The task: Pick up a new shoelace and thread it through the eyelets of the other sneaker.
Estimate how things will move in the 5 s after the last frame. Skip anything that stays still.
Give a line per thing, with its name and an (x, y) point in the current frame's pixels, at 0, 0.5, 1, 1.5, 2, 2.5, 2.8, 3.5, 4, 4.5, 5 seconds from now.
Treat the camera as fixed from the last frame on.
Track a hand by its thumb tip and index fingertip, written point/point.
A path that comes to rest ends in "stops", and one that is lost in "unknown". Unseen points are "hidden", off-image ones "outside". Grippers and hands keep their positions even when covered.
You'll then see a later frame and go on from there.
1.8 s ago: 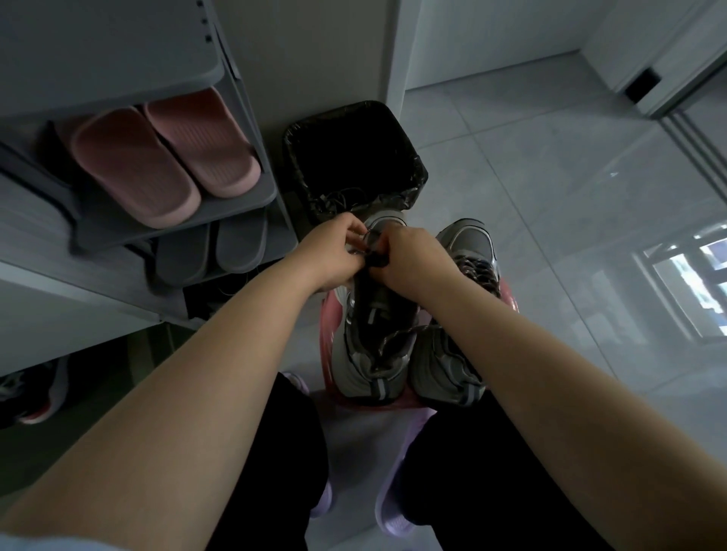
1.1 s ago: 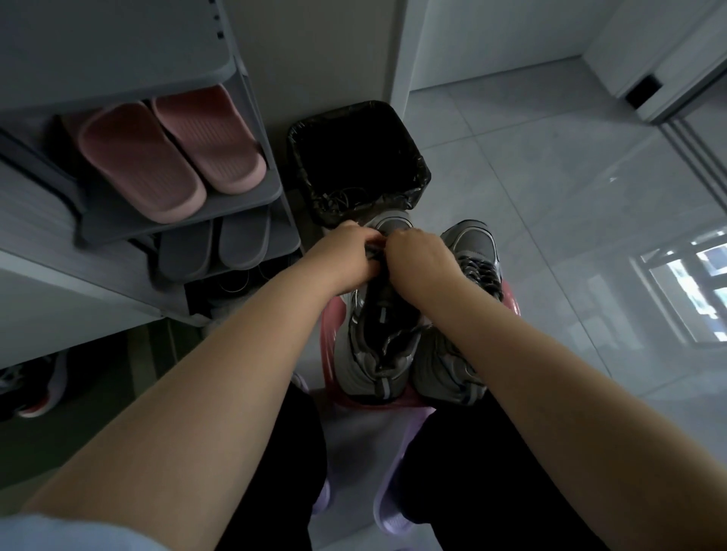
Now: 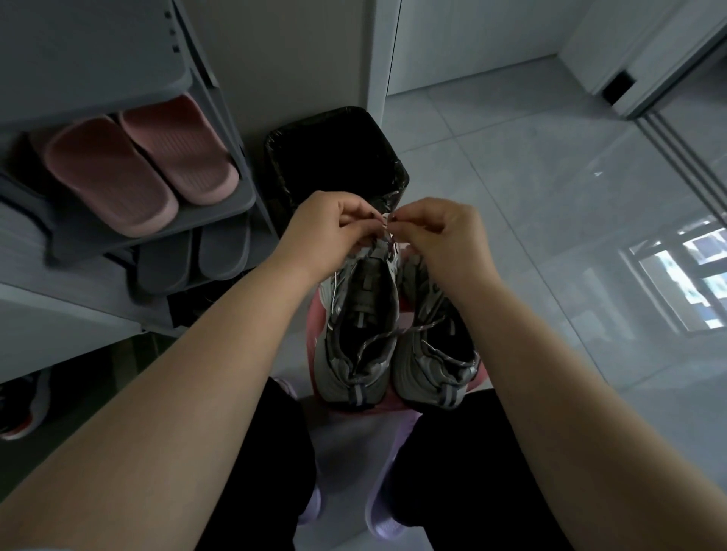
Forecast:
dark striped shoelace: (386, 228) (381, 221) (377, 224) (369, 231) (379, 244) (344, 248) (345, 248) (341, 250) (332, 256) (293, 325) (346, 266)
left hand: (381, 224)/(388, 223) (373, 226)/(384, 220) (372, 238)/(377, 220) (361, 218)/(363, 218) (369, 220)/(369, 226) (314, 230)/(321, 237) (328, 262)/(330, 276) (324, 259)/(315, 280) (320, 243)/(322, 261) (290, 284)/(269, 307) (363, 293)/(334, 311)
right hand: (388, 225)/(388, 219) (369, 232)/(382, 211) (372, 230)/(378, 201) (386, 212)/(394, 197) (376, 252)/(376, 233) (374, 252)/(378, 243) (364, 245)/(381, 244) (367, 255)/(367, 241) (373, 256)/(361, 229) (379, 257)/(355, 236) (366, 264)/(373, 246)

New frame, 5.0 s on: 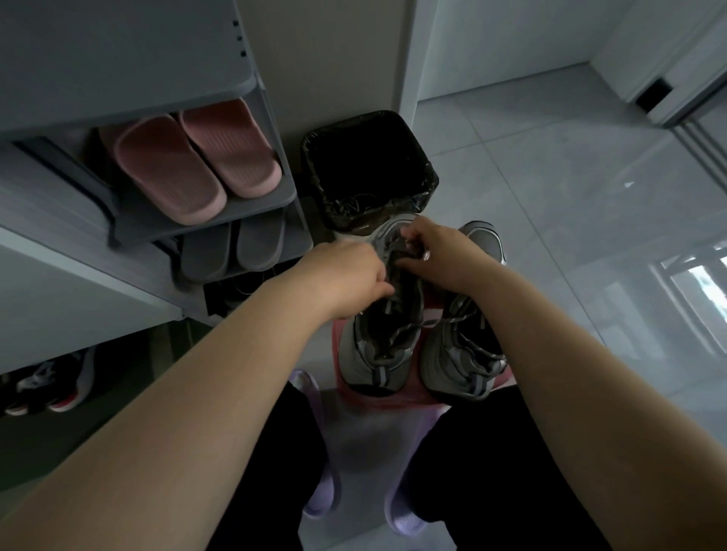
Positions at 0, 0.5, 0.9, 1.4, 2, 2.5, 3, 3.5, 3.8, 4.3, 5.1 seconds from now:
dark striped shoelace: (384, 257) (347, 338) (391, 253) (382, 261) (420, 244) (448, 218) (425, 233) (429, 253) (426, 254) (425, 255) (422, 244)
left hand: (398, 283)/(371, 299) (419, 323)/(374, 342) (398, 274)/(366, 295) (385, 256)/(368, 277) (302, 209)/(304, 218) (454, 207)/(461, 216) (450, 240)/(452, 252) (418, 262)/(425, 259) (414, 270)/(417, 264) (413, 269)/(417, 266) (400, 259)/(404, 254)
right hand: (399, 257)/(406, 241) (405, 247)/(408, 246) (404, 251)/(394, 241) (394, 270)/(378, 258) (578, 91)/(550, 115) (463, 222)/(459, 229) (430, 211)/(418, 202) (441, 235)/(431, 235) (441, 263)/(435, 267) (433, 254)/(428, 258) (403, 257)/(424, 223)

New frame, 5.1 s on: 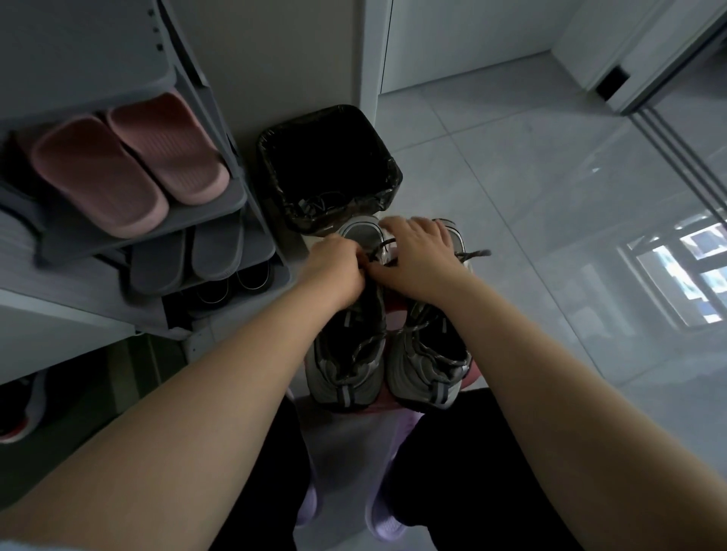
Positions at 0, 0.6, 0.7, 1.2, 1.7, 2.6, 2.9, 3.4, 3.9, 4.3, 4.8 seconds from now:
dark striped shoelace: (381, 247) (358, 255) (359, 250) (306, 272) (369, 250) (343, 263) (307, 285) (333, 267) (328, 229) (329, 247) (313, 263)
left hand: (359, 263)/(364, 257) (335, 263)/(343, 266) (350, 239)/(362, 244) (248, 234)/(248, 251) (357, 246)/(348, 252) (336, 276)/(318, 296) (321, 295)/(306, 313) (326, 255)/(320, 266) (310, 191)/(329, 182) (263, 213)/(281, 211) (344, 221)/(352, 236)
right hand: (361, 261)/(383, 223) (366, 270)/(387, 251) (360, 281)/(383, 264) (382, 276)/(402, 267) (365, 291)/(383, 248) (356, 273)/(358, 247) (370, 277)/(369, 250) (363, 282)/(346, 273) (321, 248)/(310, 260) (377, 257)/(373, 269) (323, 234)/(325, 246)

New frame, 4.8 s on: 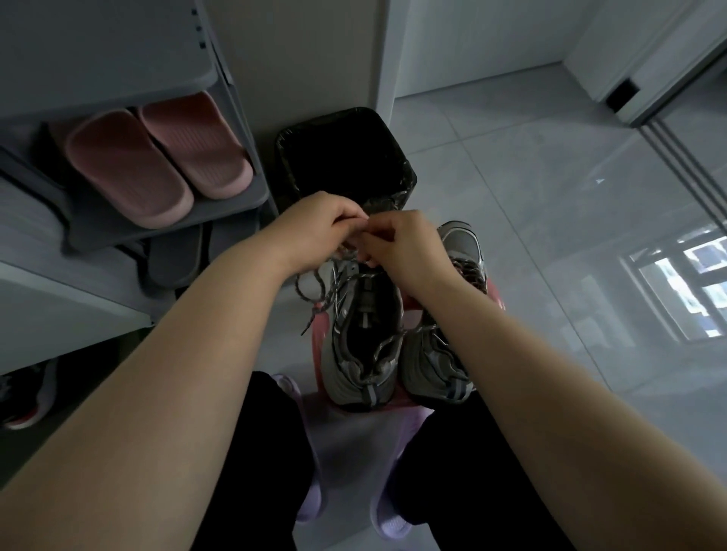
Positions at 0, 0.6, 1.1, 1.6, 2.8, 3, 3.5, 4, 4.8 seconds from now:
dark striped shoelace: (337, 259) (349, 267) (356, 261) (380, 247) (422, 234) (417, 244) (394, 265) stops
left hand: (369, 218)/(376, 234) (345, 261)/(341, 273) (362, 256)/(344, 273) (362, 260)/(362, 245) (365, 265)/(359, 250) (368, 260)/(347, 271) (397, 271)/(385, 272) (404, 295)/(398, 287) (383, 268)/(393, 268)
right hand: (349, 231)/(349, 243) (355, 267)/(355, 269) (359, 268)/(354, 269) (415, 222)/(420, 220) (505, 187)/(502, 193) (487, 186)/(487, 189) (405, 267)/(400, 270) (401, 265)/(401, 263) (398, 269)/(391, 271)

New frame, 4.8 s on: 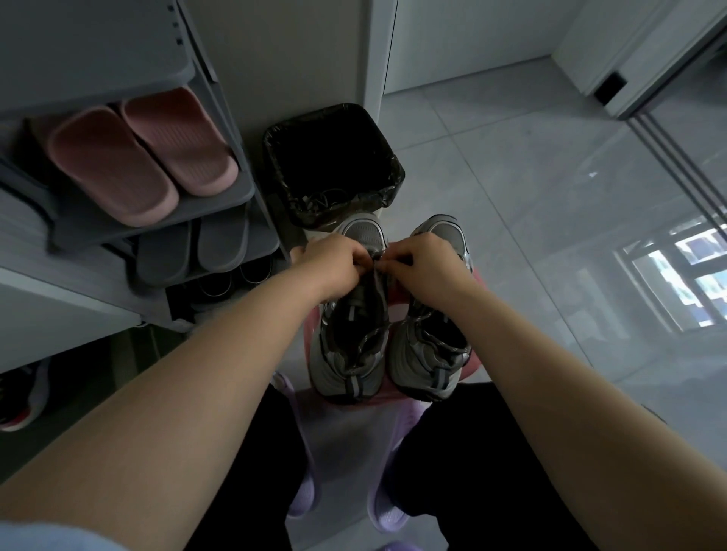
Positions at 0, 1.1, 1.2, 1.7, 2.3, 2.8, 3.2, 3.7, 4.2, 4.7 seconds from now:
dark striped shoelace: (376, 260) (372, 248) (376, 247) (361, 254) (316, 279) (345, 252) (347, 225) (349, 251) (337, 261) (344, 263)
left hand: (368, 261)/(379, 262) (360, 246)/(367, 252) (365, 240)/(371, 253) (348, 256)/(331, 258) (316, 299)/(301, 312) (348, 240)/(340, 263) (335, 201)/(346, 210) (353, 239)/(350, 217) (333, 261)/(334, 263) (342, 263)/(342, 266)
right hand: (383, 262)/(376, 265) (380, 280)/(396, 261) (375, 279)/(394, 259) (377, 278)/(386, 259) (375, 276)/(380, 256) (367, 256)/(361, 261) (370, 230)/(357, 244) (387, 242)/(365, 238) (336, 264)/(359, 282) (350, 272)/(347, 270)

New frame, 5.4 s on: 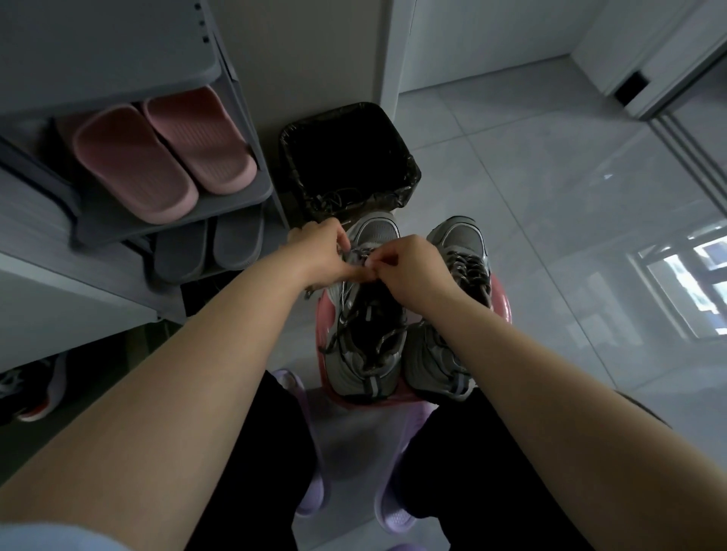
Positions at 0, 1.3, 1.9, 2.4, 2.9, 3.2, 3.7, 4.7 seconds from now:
dark striped shoelace: (361, 259) (399, 261) (382, 258) (395, 261) (396, 265) (399, 263) (397, 260) (361, 279)
left hand: (381, 275)/(351, 250) (384, 312)/(368, 280) (347, 240)/(357, 229) (395, 276)/(393, 271) (389, 273)/(388, 268) (375, 273)/(374, 274) (389, 273)/(390, 271) (366, 298)/(346, 307)
right hand: (373, 261)/(361, 265) (435, 262)/(414, 261) (409, 273)/(402, 276) (397, 261)/(399, 264) (374, 299)/(413, 273) (386, 305)/(405, 273) (389, 290)/(394, 255) (383, 305)/(388, 273)

